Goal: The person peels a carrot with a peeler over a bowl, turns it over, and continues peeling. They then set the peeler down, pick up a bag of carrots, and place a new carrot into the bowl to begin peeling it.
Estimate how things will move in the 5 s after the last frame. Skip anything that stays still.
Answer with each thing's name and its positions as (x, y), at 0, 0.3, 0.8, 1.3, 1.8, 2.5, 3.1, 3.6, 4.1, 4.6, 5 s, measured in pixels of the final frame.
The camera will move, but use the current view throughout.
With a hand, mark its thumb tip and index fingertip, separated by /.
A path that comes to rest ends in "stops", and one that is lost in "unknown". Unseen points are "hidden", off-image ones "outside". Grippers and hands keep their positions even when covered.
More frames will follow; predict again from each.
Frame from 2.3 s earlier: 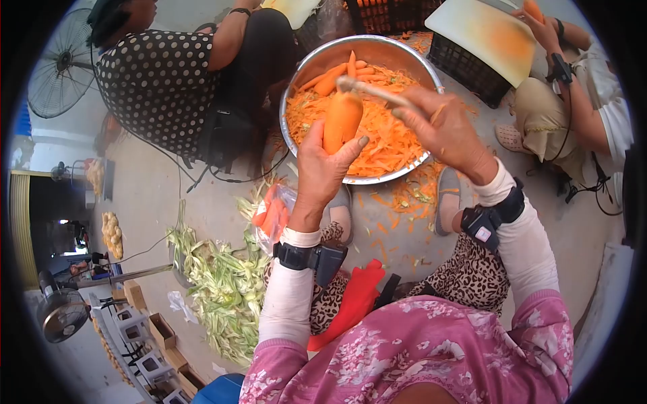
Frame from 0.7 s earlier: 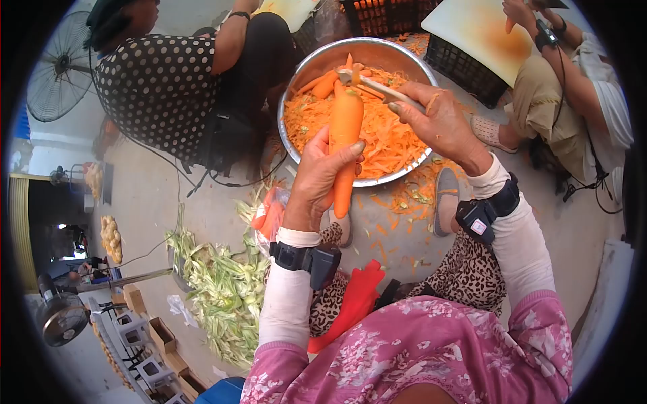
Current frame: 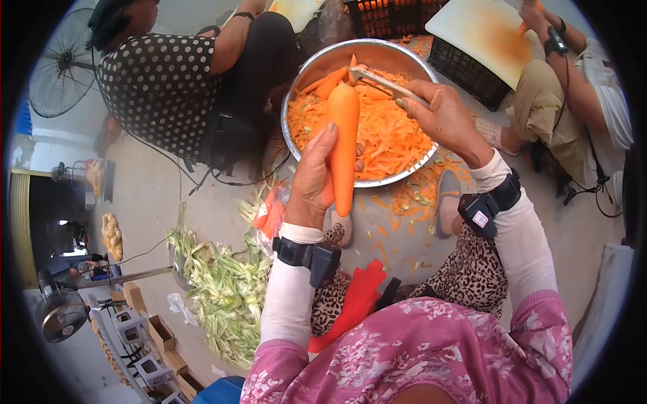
large orange carrot: (343, 143) (339, 141) (331, 145) (339, 150) (332, 135) (299, 134) (303, 128) (320, 113) (362, 131) (356, 139) (335, 132)
beige vegetable peeler: (389, 86) (377, 95) (351, 165) (372, 89) (362, 99) (386, 83) (377, 81) (390, 77) (406, 46) (366, 61) (356, 128)
left hand: (335, 129)/(346, 123) (314, 119)/(349, 119) (300, 118)/(345, 116) (314, 119)/(354, 126) (309, 116)/(332, 108) (294, 123)/(284, 110) (291, 117)/(284, 110) (312, 119)/(300, 107) (309, 127)/(346, 128) (372, 156)/(372, 130) (354, 145)/(347, 127)
right hand: (402, 100)/(406, 100) (390, 112)/(388, 105) (374, 171)/(359, 156) (386, 107)/(387, 98) (363, 128)/(368, 125) (384, 106)/(390, 94) (373, 100)/(381, 89) (372, 93)/(374, 89) (394, 75)/(394, 68) (373, 79)/(375, 77) (374, 137)/(376, 130)

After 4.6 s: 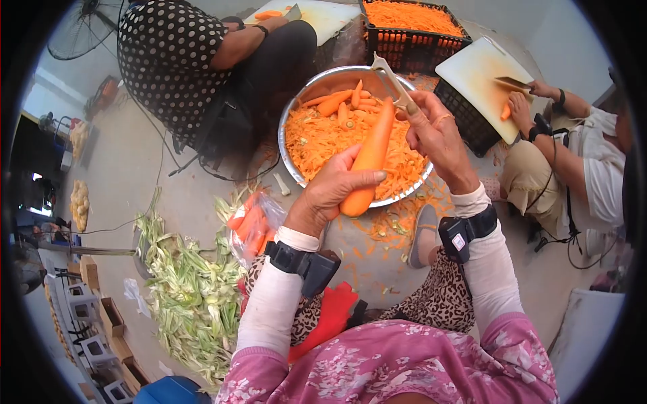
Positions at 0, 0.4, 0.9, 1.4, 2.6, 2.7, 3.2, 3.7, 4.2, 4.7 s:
large orange carrot: (370, 159) (351, 148) (363, 156) (346, 156) (359, 155) (355, 151) (358, 163) (342, 151) (360, 156) (343, 152)
beige vegetable peeler: (398, 91) (373, 148) (417, 100) (373, 138) (412, 98) (395, 109) (390, 111) (377, 142) (401, 104) (367, 154)
left hand: (384, 176)/(383, 154) (368, 163)/(362, 146) (375, 176)/(375, 154) (357, 164)/(353, 139) (365, 162)/(369, 137) (361, 157)/(363, 133) (369, 180)/(366, 138) (322, 134)/(350, 133) (340, 142)/(362, 144) (322, 135)/(350, 139)
right hand: (402, 108)/(400, 106) (389, 159)/(390, 154) (421, 110)/(426, 107) (381, 155)/(383, 148) (420, 111)/(420, 107) (404, 126)/(403, 124) (401, 133)/(402, 123) (390, 155)/(389, 150) (408, 116)/(411, 107) (387, 164)/(385, 156)

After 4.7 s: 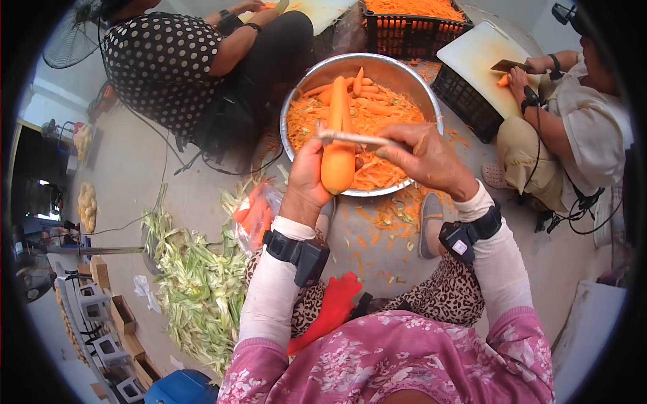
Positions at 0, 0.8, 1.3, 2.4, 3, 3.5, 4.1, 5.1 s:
large orange carrot: (339, 139) (335, 140) (350, 146) (352, 144) (336, 139) (338, 136) (331, 133) (337, 140)
beige vegetable peeler: (362, 139) (378, 108) (392, 86) (408, 94) (393, 90) (392, 109) (360, 151) (362, 133)
left hand: (317, 123)/(346, 126) (312, 119)/(345, 121) (328, 127)/(360, 131) (335, 129)/(362, 133) (313, 122)/(344, 125) (315, 123)/(342, 122) (315, 119)/(337, 114) (316, 123)/(344, 126)
right hand: (382, 150)/(380, 141) (389, 126)/(386, 120) (404, 100)/(404, 94) (416, 102)/(419, 95) (406, 106)/(406, 98) (396, 115)/(394, 105) (379, 159)/(372, 145) (379, 146)/(372, 135)

